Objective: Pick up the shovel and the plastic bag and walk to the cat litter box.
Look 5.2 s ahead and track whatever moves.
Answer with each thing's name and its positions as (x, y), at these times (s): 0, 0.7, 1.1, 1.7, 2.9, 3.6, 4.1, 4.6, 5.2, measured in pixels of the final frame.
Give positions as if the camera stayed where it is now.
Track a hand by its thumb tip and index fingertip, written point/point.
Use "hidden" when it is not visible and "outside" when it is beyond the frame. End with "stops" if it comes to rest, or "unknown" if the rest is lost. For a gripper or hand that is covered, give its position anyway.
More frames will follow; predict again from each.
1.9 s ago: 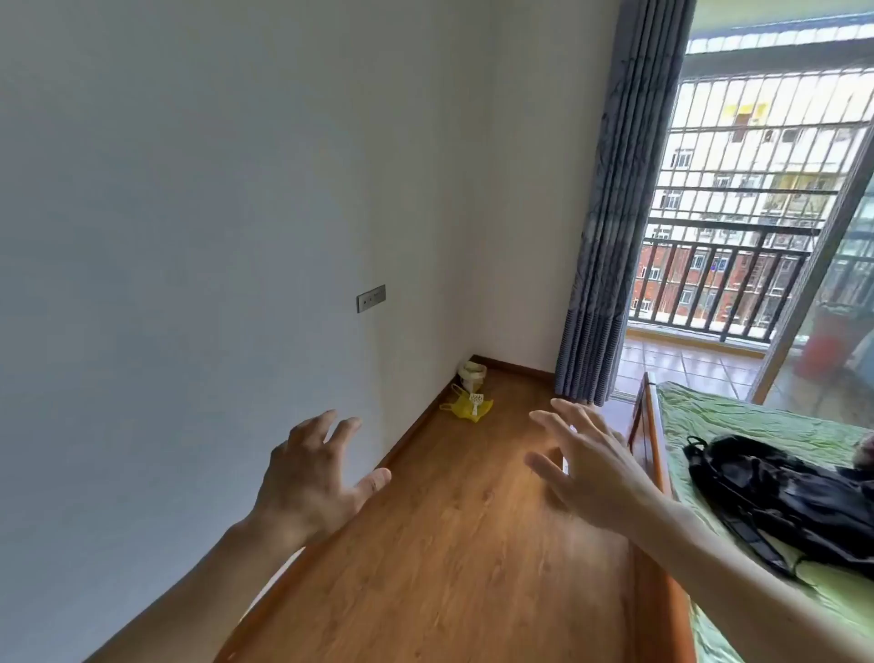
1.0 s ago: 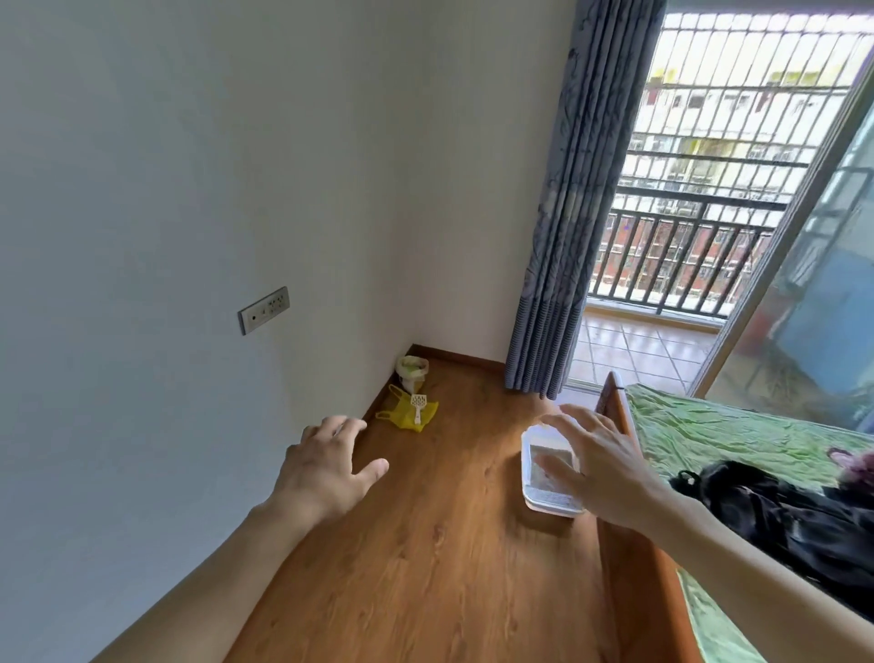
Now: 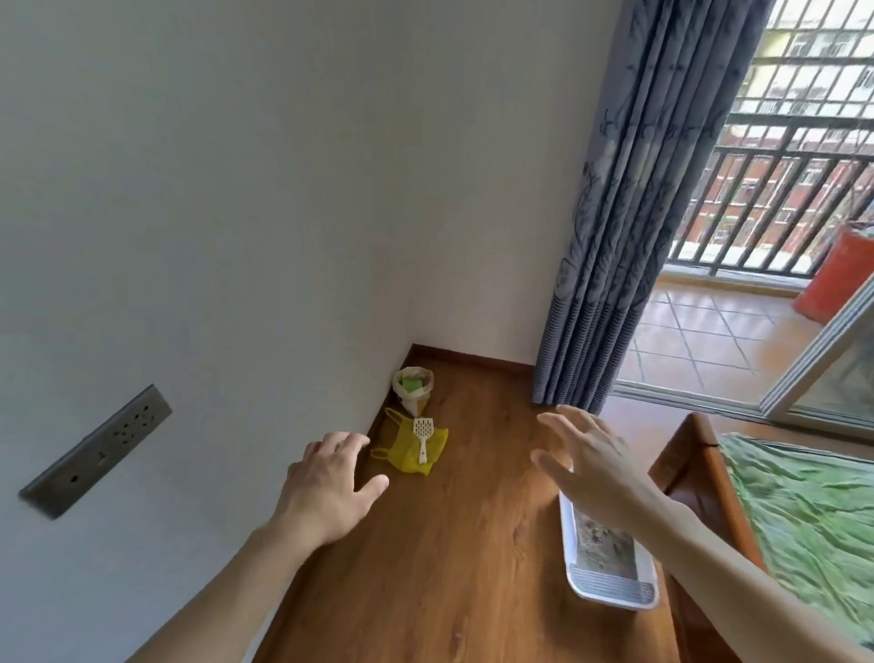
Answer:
white slotted litter scoop: (423, 436) (423, 436) (423, 436) (423, 436) (423, 436) (425, 434) (439, 407) (458, 335) (495, 239)
yellow plastic bag: (412, 448) (412, 448) (412, 448) (412, 448) (412, 448) (412, 448) (410, 423) (424, 344) (451, 256)
left hand: (386, 468)/(367, 432) (418, 329)/(408, 317) (412, 317)/(401, 310) (398, 302)/(387, 299) (395, 424)/(391, 419) (402, 455)/(396, 454) (404, 423)/(406, 416) (419, 336)/(424, 332) (439, 236)/(450, 228)
right hand: (530, 449)/(537, 412) (496, 316)/(506, 304) (486, 296)/(491, 291) (462, 285)/(467, 281) (436, 417)/(436, 410) (422, 453)/(422, 452) (440, 420)/(438, 420) (465, 337)/(466, 337) (504, 236)/(507, 237)

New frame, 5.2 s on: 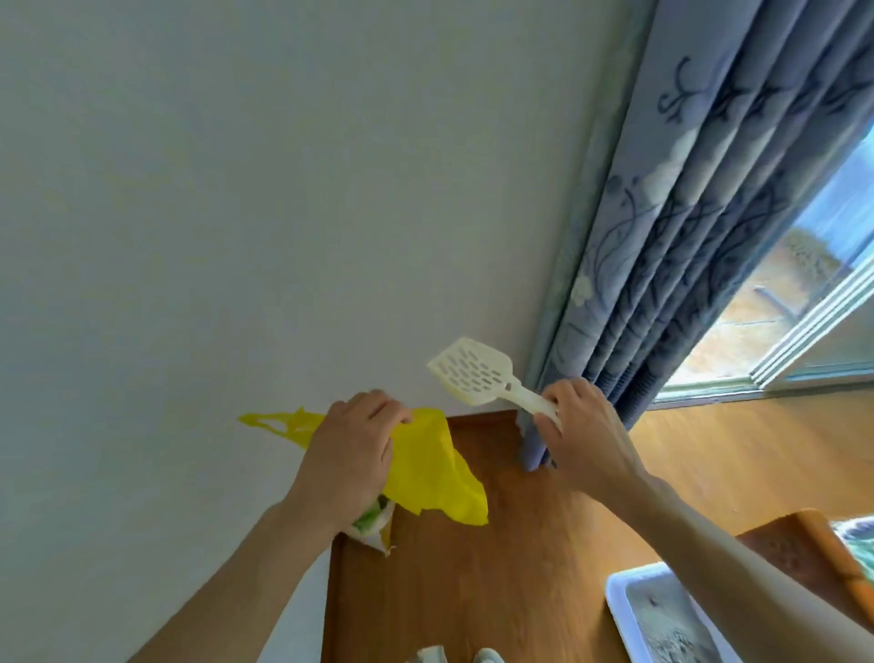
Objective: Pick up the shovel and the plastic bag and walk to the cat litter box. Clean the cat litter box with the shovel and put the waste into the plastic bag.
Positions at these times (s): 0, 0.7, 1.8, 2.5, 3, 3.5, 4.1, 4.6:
white slotted litter scoop: (497, 384) outside outside outside outside outside outside outside
yellow plastic bag: (417, 462) outside outside outside outside outside outside outside
left hand: (382, 447)/(406, 427) outside outside outside outside outside outside outside
right hand: (537, 406)/(540, 399) outside outside outside outside outside outside outside

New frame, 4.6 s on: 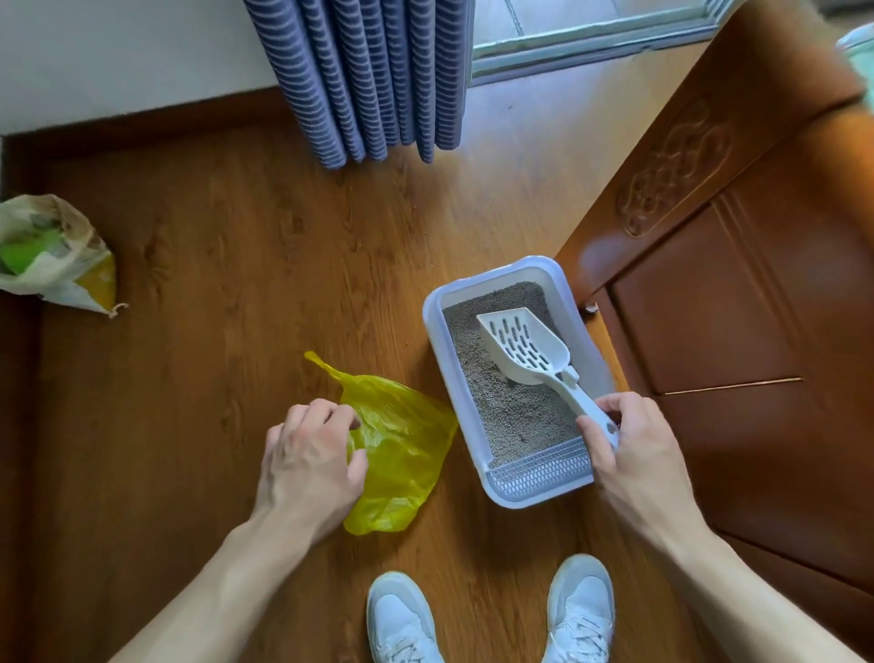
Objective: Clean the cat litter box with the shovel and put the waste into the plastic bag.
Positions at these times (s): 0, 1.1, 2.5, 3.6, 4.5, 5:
white slotted litter scoop: (544, 365) (528, 368) (548, 406) (542, 390) (524, 383) (529, 379)
left hand: (359, 455)/(355, 429) (457, 426)/(475, 393) (457, 426)/(473, 393) (457, 425)/(476, 393) (380, 414)/(375, 406) (369, 383)/(381, 367)
right hand: (584, 416)/(595, 413) (556, 405)/(555, 406) (578, 420)/(577, 419) (564, 416)/(565, 406) (549, 406)/(551, 399) (554, 406)/(555, 394)

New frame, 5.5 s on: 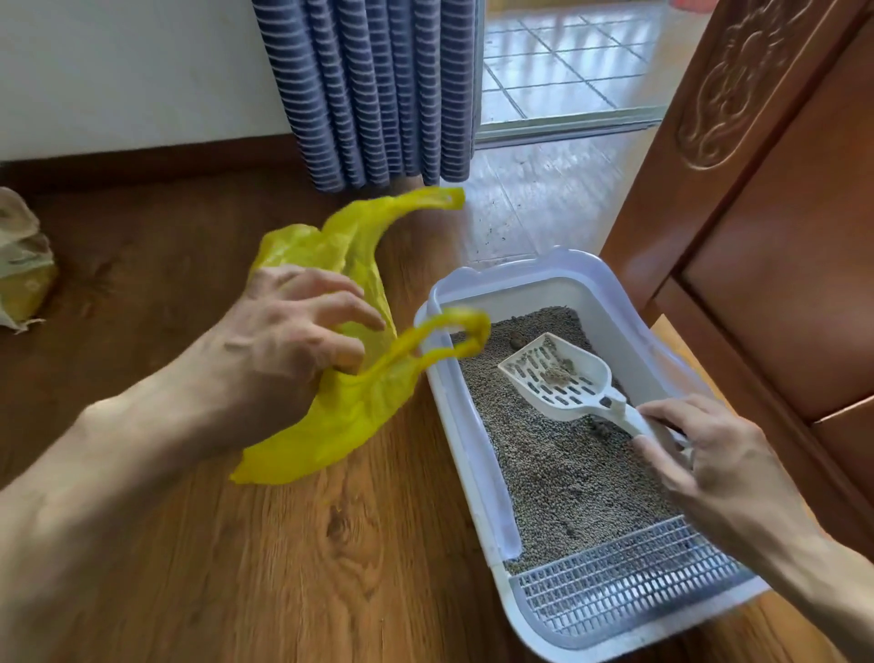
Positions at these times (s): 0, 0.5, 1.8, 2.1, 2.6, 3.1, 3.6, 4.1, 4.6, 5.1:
white slotted litter scoop: (582, 391) (573, 378) (414, 394) (410, 388) (442, 383) (557, 402) (589, 429) (609, 399) (553, 359) (522, 350)
yellow plastic bag: (341, 349) (366, 422) (338, 426) (336, 430) (342, 432) (374, 423) (416, 409) (421, 415) (422, 406) (410, 403)
left hand: (321, 382)/(348, 390) (334, 406)/(348, 412) (321, 448)/(333, 455) (319, 451)/(331, 455) (313, 443)/(334, 438) (348, 442)/(361, 421) (397, 429)/(402, 421) (387, 447)/(392, 439) (400, 434)/(407, 429) (395, 437)/(402, 432)
right hand: (636, 437)/(635, 420) (632, 429)/(627, 405) (455, 408)/(458, 398) (469, 411)/(471, 400) (499, 406)/(496, 391) (616, 445)/(616, 425) (625, 450)/(636, 456) (643, 414)/(656, 423) (577, 363)/(587, 377) (543, 363)/(555, 369)

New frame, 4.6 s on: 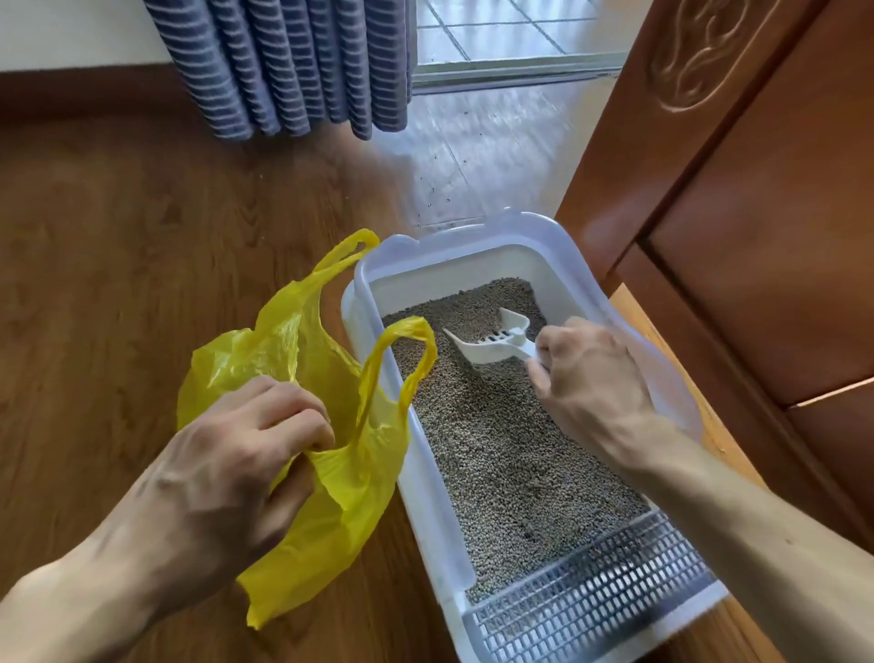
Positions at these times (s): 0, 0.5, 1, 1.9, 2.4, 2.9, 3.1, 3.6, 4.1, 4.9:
white slotted litter scoop: (505, 344) (469, 334) (466, 340) (476, 374) (377, 442) (368, 409) (328, 397) (279, 474) (249, 505) (275, 468)
yellow plastic bag: (325, 444) (313, 439) (308, 445) (210, 445) (124, 469) (153, 504) (154, 517) (148, 522) (139, 545) (192, 550)
left hand: (313, 464)/(324, 452) (304, 470)/(317, 457) (292, 478)/(302, 463) (100, 451)/(114, 442) (5, 481)/(18, 476) (72, 579)/(102, 549) (128, 607)/(120, 626) (62, 565)/(116, 503) (46, 530)/(86, 484) (132, 543)/(151, 510)
right hand: (532, 348)/(544, 365) (494, 349)/(507, 354) (504, 372)/(508, 359) (549, 409)/(542, 386) (457, 469)/(460, 457) (462, 454)/(457, 433) (420, 433)/(416, 415) (368, 488)/(369, 465) (355, 525)/(347, 497) (317, 480)/(318, 457)

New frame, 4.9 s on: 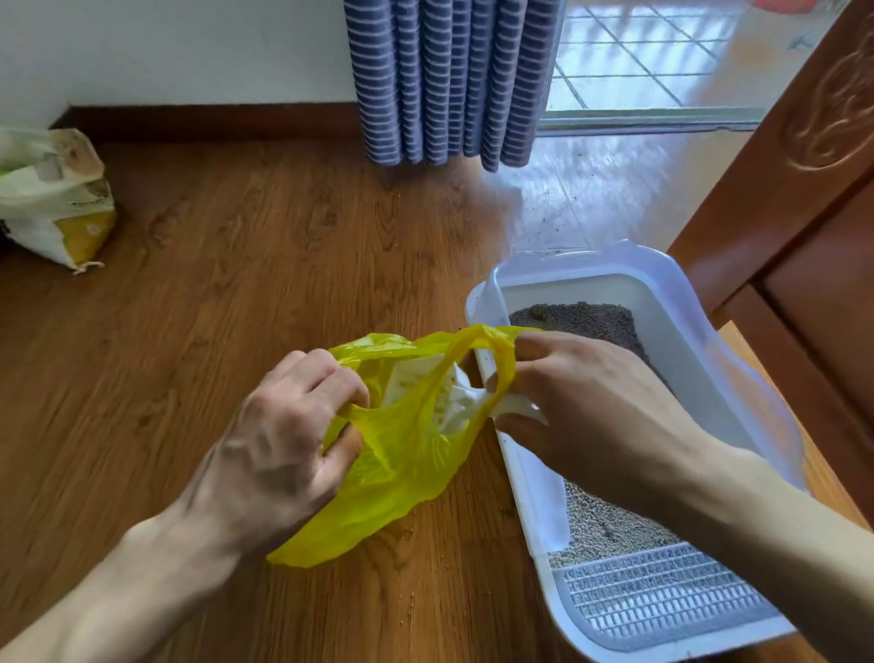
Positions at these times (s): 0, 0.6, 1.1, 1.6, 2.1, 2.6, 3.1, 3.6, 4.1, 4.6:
white slotted litter scoop: (457, 396) (663, 338) (706, 420) (723, 460) (672, 429) (658, 420) (650, 409) (657, 400) (617, 369) (574, 328)
yellow plastic bag: (389, 444) (413, 415) (457, 447) (469, 447) (467, 450) (461, 440) (464, 438) (472, 440) (461, 436) (451, 416)
left hand: (360, 426)/(363, 412) (388, 377)/(372, 362) (447, 437)/(445, 419) (468, 438)/(462, 422) (460, 443)/(454, 427) (444, 431)/(440, 421) (451, 430)/(444, 418) (458, 437)/(450, 424) (451, 431)/(445, 419) (444, 408)/(440, 399)
right hand: (490, 409)/(485, 397) (750, 383)/(748, 361) (742, 425)/(763, 431) (751, 460)/(771, 473) (698, 442)/(714, 452) (697, 446)/(703, 442) (702, 451)/(701, 434) (713, 446)/(715, 423) (648, 385)/(654, 385) (594, 330)/(603, 335)

